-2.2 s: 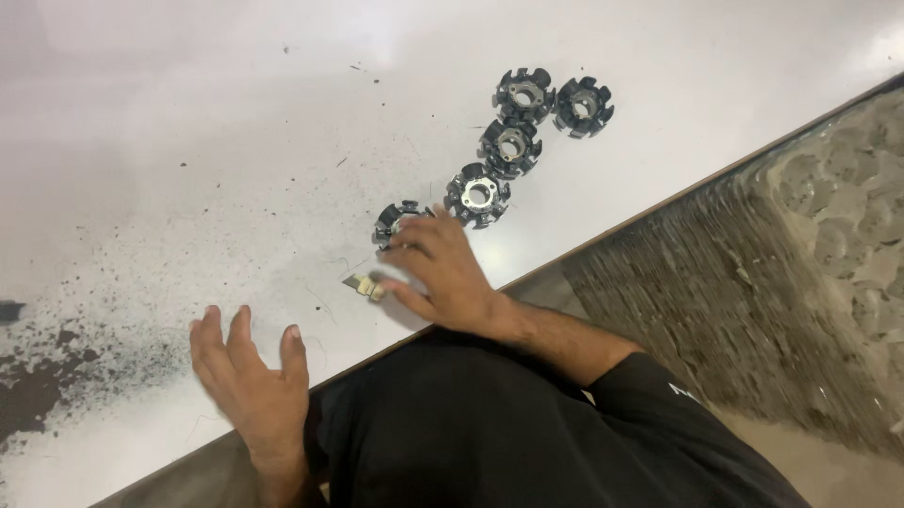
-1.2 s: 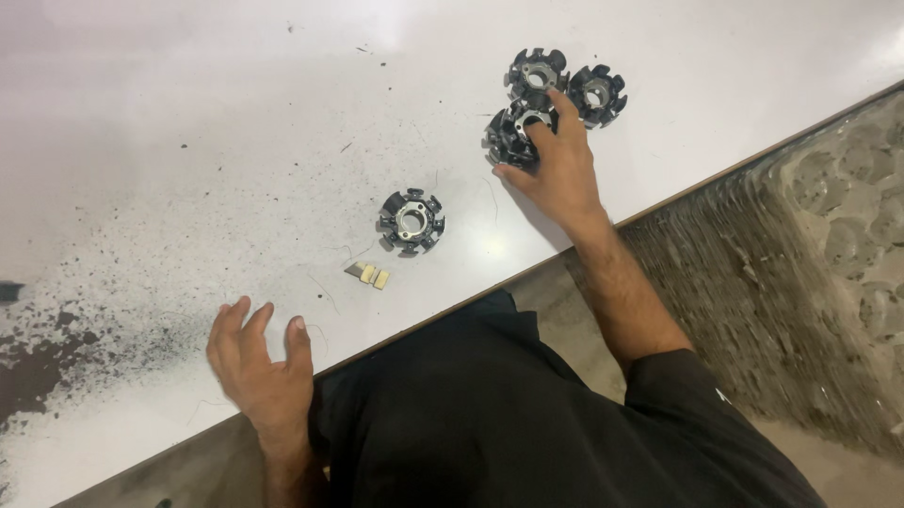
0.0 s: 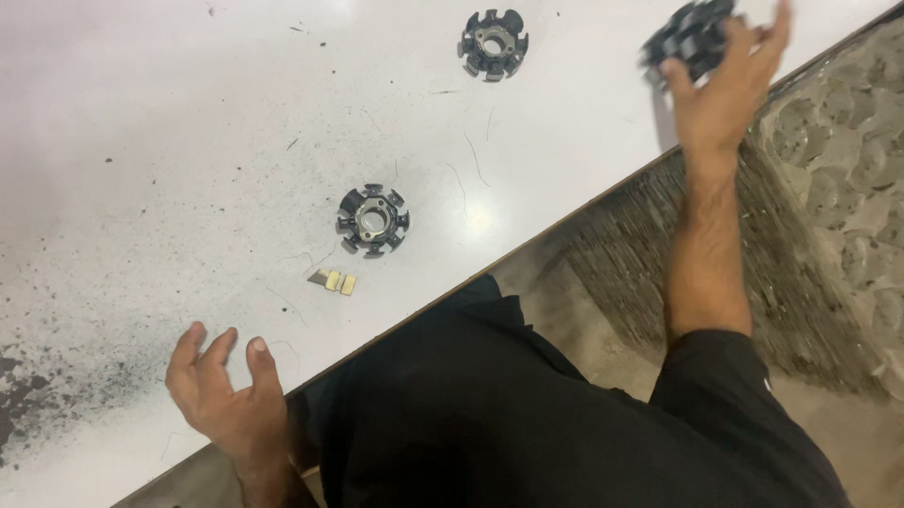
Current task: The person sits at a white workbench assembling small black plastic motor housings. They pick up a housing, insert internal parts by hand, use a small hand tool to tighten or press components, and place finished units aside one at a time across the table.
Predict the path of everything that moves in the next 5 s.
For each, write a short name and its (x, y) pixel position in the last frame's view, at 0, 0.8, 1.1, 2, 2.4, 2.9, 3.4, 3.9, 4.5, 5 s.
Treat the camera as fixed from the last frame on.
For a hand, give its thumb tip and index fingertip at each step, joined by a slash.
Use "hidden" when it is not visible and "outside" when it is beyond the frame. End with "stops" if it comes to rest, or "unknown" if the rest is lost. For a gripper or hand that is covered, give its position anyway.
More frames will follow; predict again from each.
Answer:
black toothed stator ring: (373, 220) (373, 220) (345, 229) (485, 65) (488, 207) hidden hidden hidden hidden hidden
black toothed stator ring: (493, 45) (493, 45) (493, 45) (475, 89) (478, 217) hidden hidden hidden hidden hidden
small blade with taped handle: (333, 281) (333, 281) (333, 281) (333, 281) (333, 281) (333, 281) (333, 281) (380, 298) (491, 208) (449, 248)
left hand: (259, 347)/(236, 341) (267, 350)/(239, 342) (269, 359)/(244, 354) (266, 381)/(246, 380) (276, 348)/(260, 345) (292, 346)/(274, 341) (286, 394)/(266, 387) (259, 452)/(216, 429) outside outside
right hand: (663, 68)/(722, 16) (413, 265)/(412, 210) (392, 290)/(379, 241) (456, 121)/(487, 77) (489, 248)/(504, 216) (619, 106)/(656, 70) (590, 177)/(602, 159) (365, 409)/(358, 389) (468, 300)/(469, 286) (478, 319)/(467, 297)

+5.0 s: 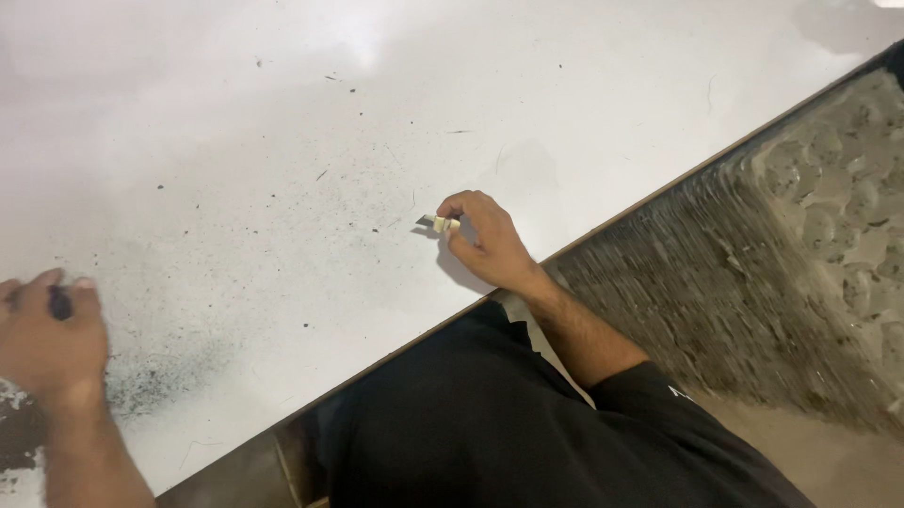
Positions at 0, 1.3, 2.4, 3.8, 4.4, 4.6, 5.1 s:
small blade with taped handle: (441, 223) (437, 254) (408, 280) (435, 312) stops
small black plastic bobbin: hidden (354, 321) (376, 328) (376, 319) stops
bunch of small black bobbins: (58, 301) (313, 269) stops
left hand: (84, 276)/(52, 262) (364, 334)/(347, 309) (370, 340)/(358, 345) (381, 338)/(362, 332) (376, 337)/(367, 330) (369, 336)/(363, 337) (379, 329)/(368, 326)
right hand: (453, 234)/(445, 215) (445, 273)/(434, 272) (386, 341)/(386, 313) (397, 335)/(391, 325) stops

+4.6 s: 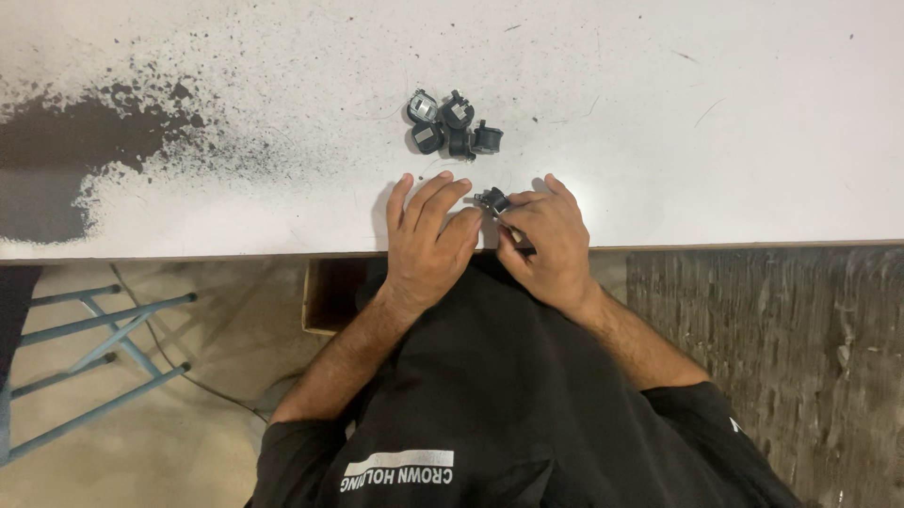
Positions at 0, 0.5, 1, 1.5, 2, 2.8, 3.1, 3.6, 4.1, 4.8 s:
small blade with taped handle: (514, 233) (514, 229) (507, 236) (496, 235) (517, 187) (531, 185) (525, 184) (534, 199) (511, 236) (545, 186)
small black plastic bobbin: (493, 200) (493, 201) (490, 198) (484, 203) (491, 205) (495, 204) (499, 209) (500, 205) (500, 208) (612, 130)
small black plastic bobbin: (486, 138) (486, 138) (486, 138) (486, 138) (486, 138) (486, 138) (486, 138) (486, 138) (486, 138) (503, 197)
left hand: (476, 216)/(472, 213) (488, 215)/(481, 205) (476, 214)/(474, 208) (463, 222)/(465, 214) (505, 209)/(487, 189) (479, 209)/(476, 200) (496, 214)/(493, 205) (484, 216)/(471, 214) (482, 219)/(473, 214) (511, 208)/(506, 167)
right hand: (503, 230)/(505, 220) (505, 230)/(507, 220) (498, 232)/(504, 227) (490, 231)/(488, 225) (498, 228)/(511, 197) (505, 222)/(522, 201) (504, 230)/(517, 202) (517, 227)/(518, 207) (503, 237)/(506, 225) (535, 229)/(534, 206)

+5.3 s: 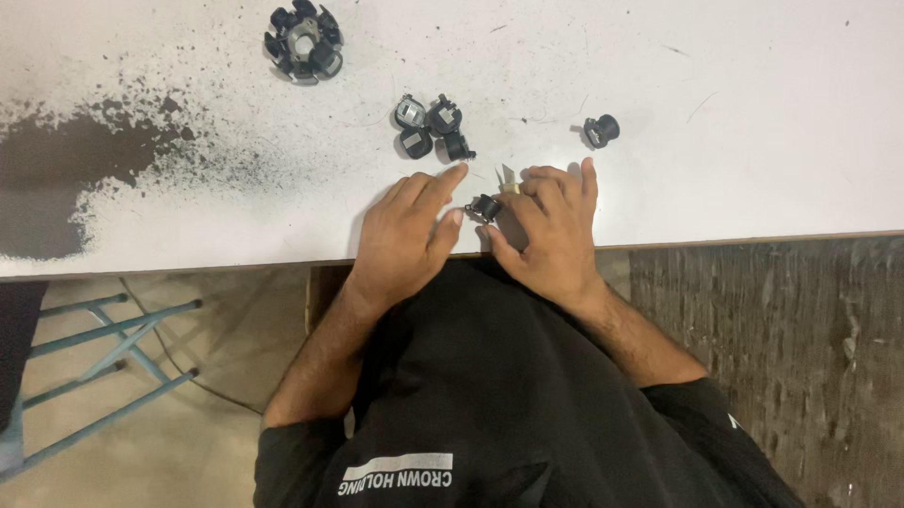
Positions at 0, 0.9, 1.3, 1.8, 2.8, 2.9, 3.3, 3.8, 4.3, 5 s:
small blade with taped handle: (510, 181) (500, 237) (499, 235) (499, 241) (503, 179) (508, 176) (515, 174) (516, 183) (515, 185) (499, 224)
left hand: (457, 216)/(459, 171) (465, 223)/(462, 214) (475, 224)/(472, 218) (468, 216)/(464, 209) (468, 214)/(465, 200) (471, 208)/(468, 197) (471, 206)/(469, 195) (478, 207)/(478, 200) (478, 212)/(477, 205) (474, 214)/(468, 206)
right hand: (490, 232)/(502, 197) (494, 238)/(496, 229) (491, 237)/(494, 228) (490, 236)/(495, 233) (485, 228)/(495, 195) (489, 224)/(497, 193) (494, 220)/(506, 191) (495, 225)/(511, 203) (497, 233)/(506, 202) (498, 231)/(503, 217)

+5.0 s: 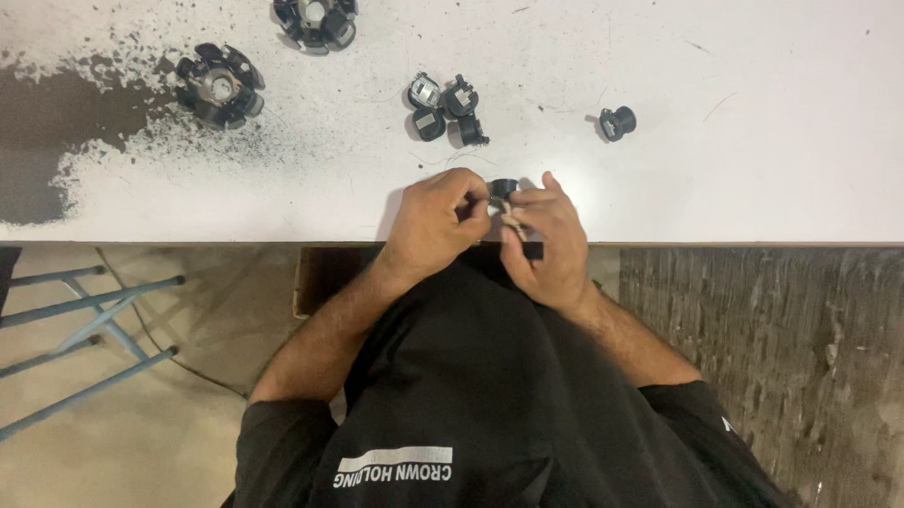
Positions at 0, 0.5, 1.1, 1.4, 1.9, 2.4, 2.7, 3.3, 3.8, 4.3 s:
small blade with taped handle: (510, 219) (510, 223) (554, 184) (546, 168) (518, 176) (525, 185) (542, 175) (515, 229) (517, 221) (521, 216)
small black plastic bobbin: (503, 190) (502, 189) (586, 139) stops
small black plastic bobbin: (472, 130) (472, 130) (475, 142) (484, 169) (499, 214) (496, 201) (492, 201) (496, 195) (500, 188) (502, 186)
left hand: (484, 207)/(479, 199) (483, 201)/(476, 195) (494, 154)/(461, 127) (499, 219)/(521, 177) (483, 228)/(506, 196) (475, 224)/(477, 212) (488, 239)/(473, 212) (479, 210)/(476, 198) (482, 205)/(485, 198) (496, 194)/(493, 185)
right hand: (508, 226)/(515, 212) (505, 224)/(509, 214) (557, 204)/(548, 197) (528, 220)/(536, 192) (507, 235)/(513, 197) (494, 222)/(520, 202) (519, 219)/(533, 198) (507, 227)/(512, 213) (510, 218)/(515, 207) (514, 213)/(519, 204)

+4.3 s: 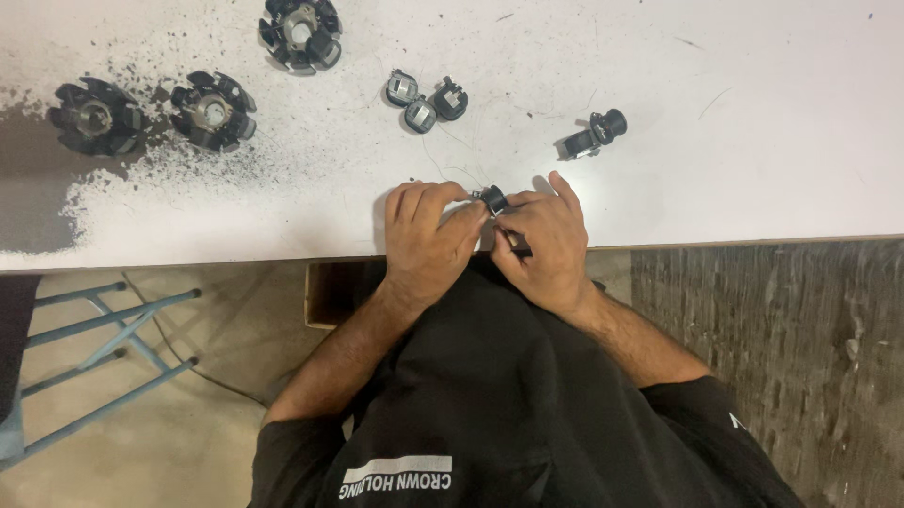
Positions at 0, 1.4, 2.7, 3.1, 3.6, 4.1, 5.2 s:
small blade with taped handle: (507, 233) (505, 172) (528, 202) (525, 207) (526, 203) (529, 194) (510, 242)
small black plastic bobbin: (492, 200) (461, 189) (505, 226) (507, 231) (508, 229) (506, 221) (500, 213)
left hand: (481, 212)/(477, 205) (450, 199)/(440, 176) (487, 235)/(484, 217) (492, 238)/(488, 230) (493, 237)/(491, 238) (481, 228)/(477, 224) (484, 224)/(469, 222)
right hand: (500, 230)/(504, 223) (472, 236)/(494, 193) (501, 245)/(526, 222) (496, 250)/(524, 231) (504, 252)/(525, 223) (503, 243)/(524, 214) (503, 239)/(505, 232)

